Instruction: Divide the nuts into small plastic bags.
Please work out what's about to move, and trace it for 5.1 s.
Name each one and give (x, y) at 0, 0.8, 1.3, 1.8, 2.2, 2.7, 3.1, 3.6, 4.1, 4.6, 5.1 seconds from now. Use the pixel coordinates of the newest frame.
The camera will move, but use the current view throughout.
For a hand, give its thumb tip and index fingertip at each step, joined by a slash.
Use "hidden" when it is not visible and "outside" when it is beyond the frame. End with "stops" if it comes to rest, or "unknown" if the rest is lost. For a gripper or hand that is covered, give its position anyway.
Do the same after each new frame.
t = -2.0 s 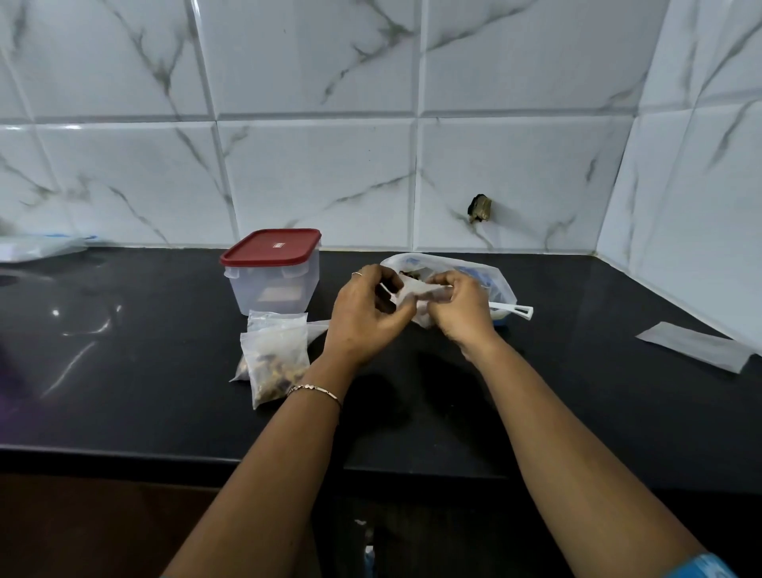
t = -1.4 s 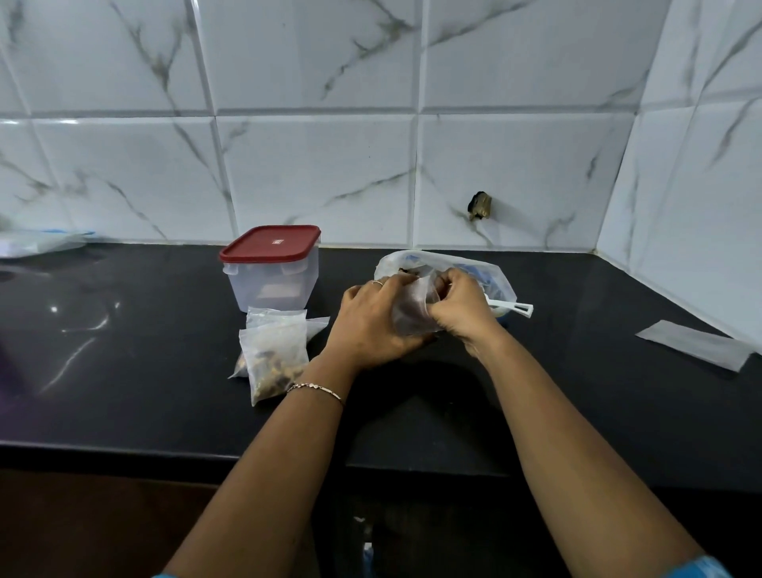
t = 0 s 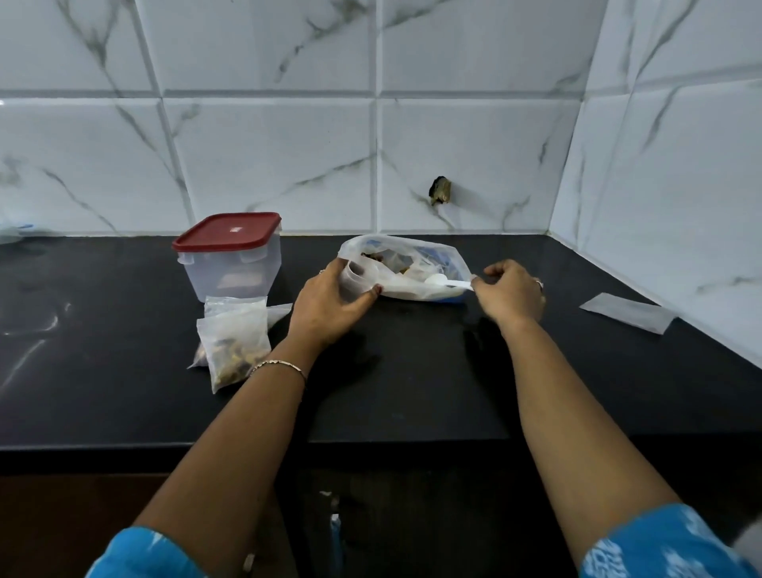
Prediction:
small clear zip bag: (357, 279) (351, 261) (352, 275) (351, 277) (351, 278) (352, 278) (349, 277) (350, 275) stops
white plastic spoon: (452, 284) (402, 253) (382, 243) (384, 252) (380, 252) (373, 253) (404, 255) (401, 266) (398, 273) (395, 262) (395, 259)
large plastic bag of nuts: (406, 268) (406, 268) (401, 248) (393, 252) (395, 251) (393, 251) (393, 256) (395, 252) (396, 247) (395, 251) (388, 253)
left hand: (380, 287)/(359, 278) (373, 250)/(353, 251) (366, 277)/(358, 274) (366, 276)/(355, 277) (369, 278)/(356, 280) (368, 278)/(355, 276) (364, 276)/(345, 274) (367, 276)/(360, 275) (373, 273)/(372, 269) (367, 270)/(362, 265) (365, 274)/(348, 259)
right hand: (476, 273)/(486, 270) (411, 246)/(411, 243) (388, 247)/(379, 240) (409, 247)/(386, 252) (383, 257)/(370, 253) (396, 255)/(377, 259) (407, 253)/(393, 251) (419, 261)/(409, 268) (413, 278)/(392, 270) (405, 270)/(390, 264) (411, 268)/(395, 260)

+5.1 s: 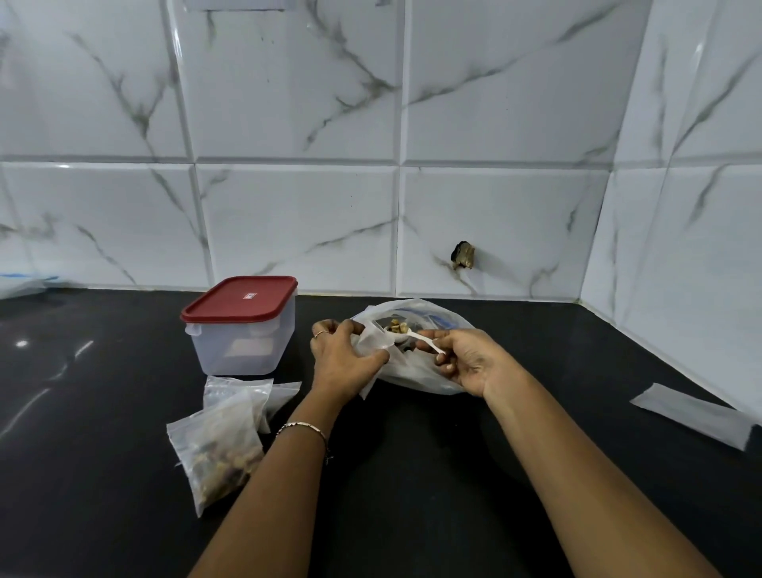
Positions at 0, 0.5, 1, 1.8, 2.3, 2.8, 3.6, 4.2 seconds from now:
small clear zip bag: (371, 350) (375, 346) (381, 340) (375, 337) (359, 344) (365, 338) (353, 340) (348, 336)
white plastic spoon: (417, 337) (421, 332) (407, 331) (399, 307) (413, 332) (406, 327) (406, 335) (409, 344)
large plastic bag of nuts: (416, 346) (416, 346) (416, 346) (416, 346) (416, 346) (403, 338) (400, 345) (401, 347)
left hand: (383, 352)/(365, 333) (392, 348)/(371, 330) (402, 343)/(381, 330) (397, 333)/(363, 322) (373, 334)/(345, 335) (373, 330)/(359, 328) (359, 327)/(356, 332) (357, 332)/(366, 336)
right hand: (434, 347)/(416, 337) (435, 335)/(420, 334) (421, 327)/(405, 326) (406, 309)/(402, 300) (423, 323)/(418, 317) (414, 322)/(404, 320) (415, 332)/(400, 332) (425, 352)/(408, 344)

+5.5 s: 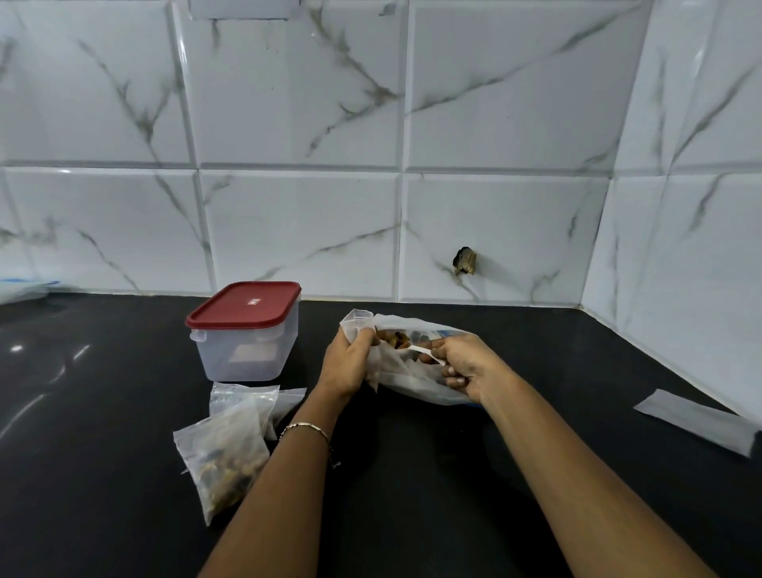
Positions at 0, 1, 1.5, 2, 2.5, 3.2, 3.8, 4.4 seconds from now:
small clear zip bag: (363, 336) (383, 352) (391, 354) (390, 353) (387, 352) (384, 357) (406, 369) (410, 361)
white plastic spoon: (418, 349) (434, 335) (415, 335) (400, 326) (402, 317) (454, 354) hidden hidden
left hand: (375, 332)/(382, 336) (396, 354)/(377, 334) (412, 351)/(399, 340) (408, 344)/(399, 333) (412, 343)/(398, 318) (410, 342)/(391, 329) (431, 371)/(396, 344) (383, 327)/(383, 329)
right hand: (430, 350)/(418, 353) (452, 337)/(433, 338) (432, 326)/(410, 328) (427, 328)/(404, 316) (427, 311)/(417, 304) (475, 347)/(473, 345) (420, 350)/(419, 347) (436, 333)/(438, 324)

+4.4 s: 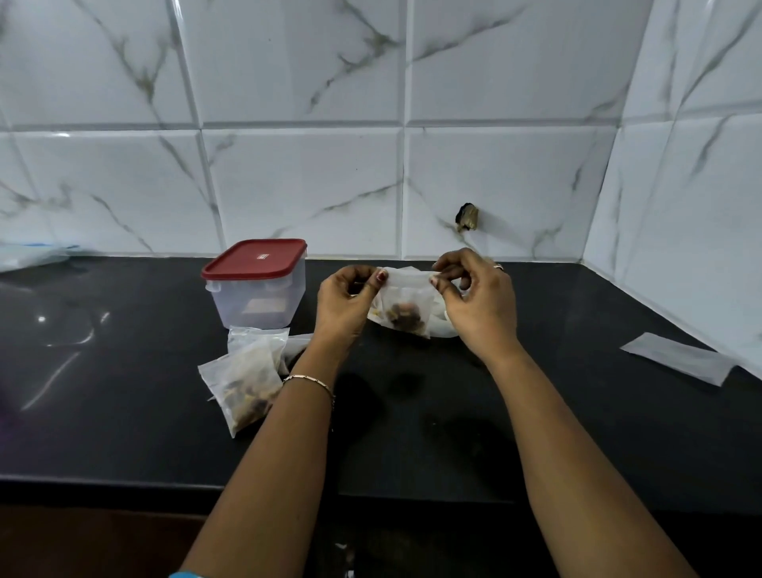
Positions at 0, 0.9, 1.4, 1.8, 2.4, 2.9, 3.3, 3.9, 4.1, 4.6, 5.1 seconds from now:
small clear zip bag: (407, 303) (409, 310) (412, 310) (412, 308) (384, 317) (257, 378) (254, 367) (267, 376) stops
small clear zip bag: (680, 358) (680, 358) (680, 358) (680, 358) (680, 358) (680, 358) (680, 358) (680, 358) (680, 358) (679, 357) (650, 348)
left hand: (382, 274)/(383, 276) (397, 285)/(401, 284) (409, 285)/(411, 283) (406, 287)/(405, 285) (371, 288)/(370, 296) (242, 340)/(234, 349) (237, 355)/(227, 353) (268, 313)/(264, 305) (397, 324)/(392, 317) (579, 366)/(579, 358) (585, 352)/(588, 347)
right hand: (432, 278)/(434, 269) (415, 284)/(419, 280) (416, 281)/(417, 277) (418, 283)/(431, 285) (405, 283)/(407, 287) (296, 329)/(304, 331) (283, 339)/(288, 335) (365, 324)/(379, 320) (468, 333)/(476, 322) (676, 369)/(701, 348) (663, 350)/(658, 351)

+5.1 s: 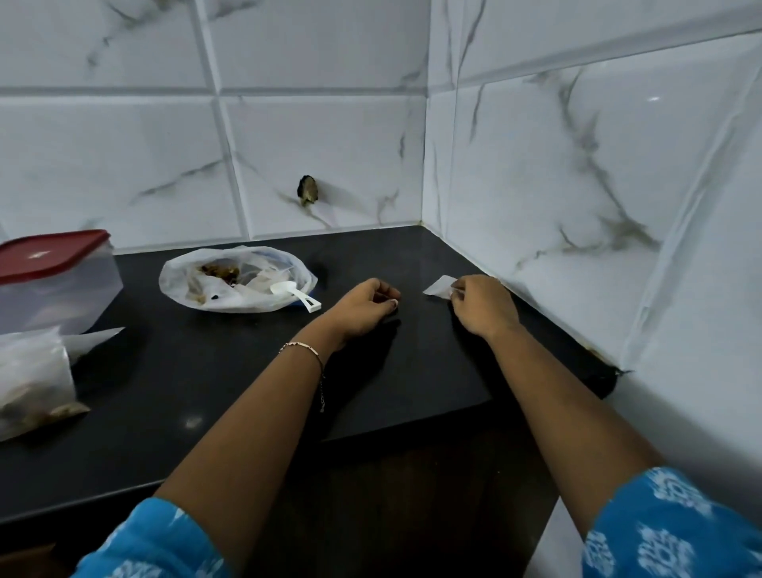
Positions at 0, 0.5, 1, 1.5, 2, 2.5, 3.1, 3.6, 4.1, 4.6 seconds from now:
small clear zip bag: (445, 288) (384, 296) (268, 317) (176, 332) (178, 334) (163, 329) (156, 332) (199, 327) (189, 351) (151, 332)
left hand: (395, 301)/(397, 296) (362, 286)/(365, 281) (242, 303)/(250, 308) (190, 329)/(178, 333) (189, 346)/(157, 340) (162, 335)/(123, 333) (167, 339)/(151, 317) (202, 346)/(191, 301) (229, 358)/(209, 319) (209, 332)/(176, 315)
right hand: (456, 288)/(457, 290) (395, 281)/(385, 288) (296, 302)/(284, 293) (185, 324)/(206, 327) (200, 328)/(204, 332) (207, 329)/(215, 335) (190, 335)/(176, 319) (217, 335)/(226, 310) (190, 352)/(201, 337) (312, 302)/(325, 290)

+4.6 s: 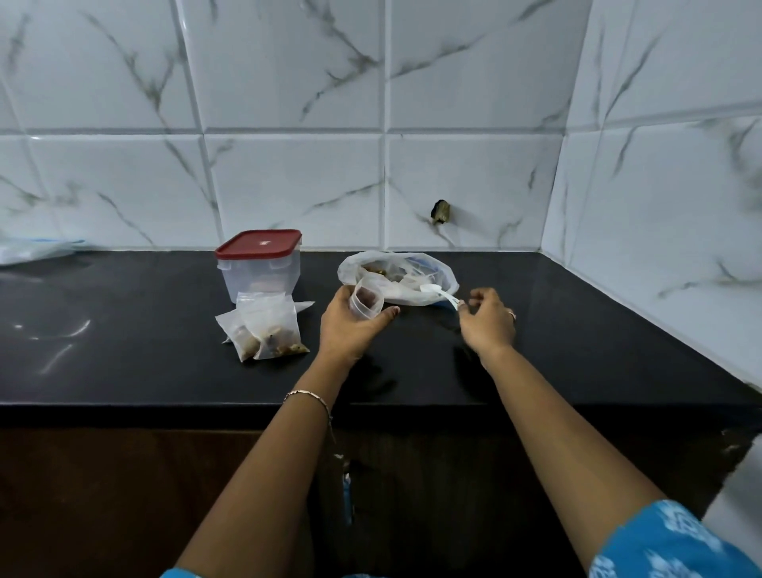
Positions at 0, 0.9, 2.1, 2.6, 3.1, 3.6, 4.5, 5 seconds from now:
small clear zip bag: (367, 301) (335, 266) (340, 269) (342, 270) (345, 274) (345, 268) (347, 264) (353, 264)
white plastic spoon: (442, 293) (405, 264) hidden (378, 264) (390, 269) (402, 273) stops
left hand: (397, 309)/(373, 294) (359, 266)/(331, 270) (352, 280)/(333, 273) (356, 278)/(334, 274) (353, 283)/(335, 276) (365, 279)/(336, 274) (378, 269)/(359, 263) (378, 273)/(358, 267)
right hand: (462, 302)/(472, 294) (424, 266)/(413, 259) (395, 254)/(387, 259) (389, 268)/(377, 265) (409, 268)/(395, 265) (412, 271)/(398, 268) (415, 286)/(399, 278) (411, 281)/(397, 277)

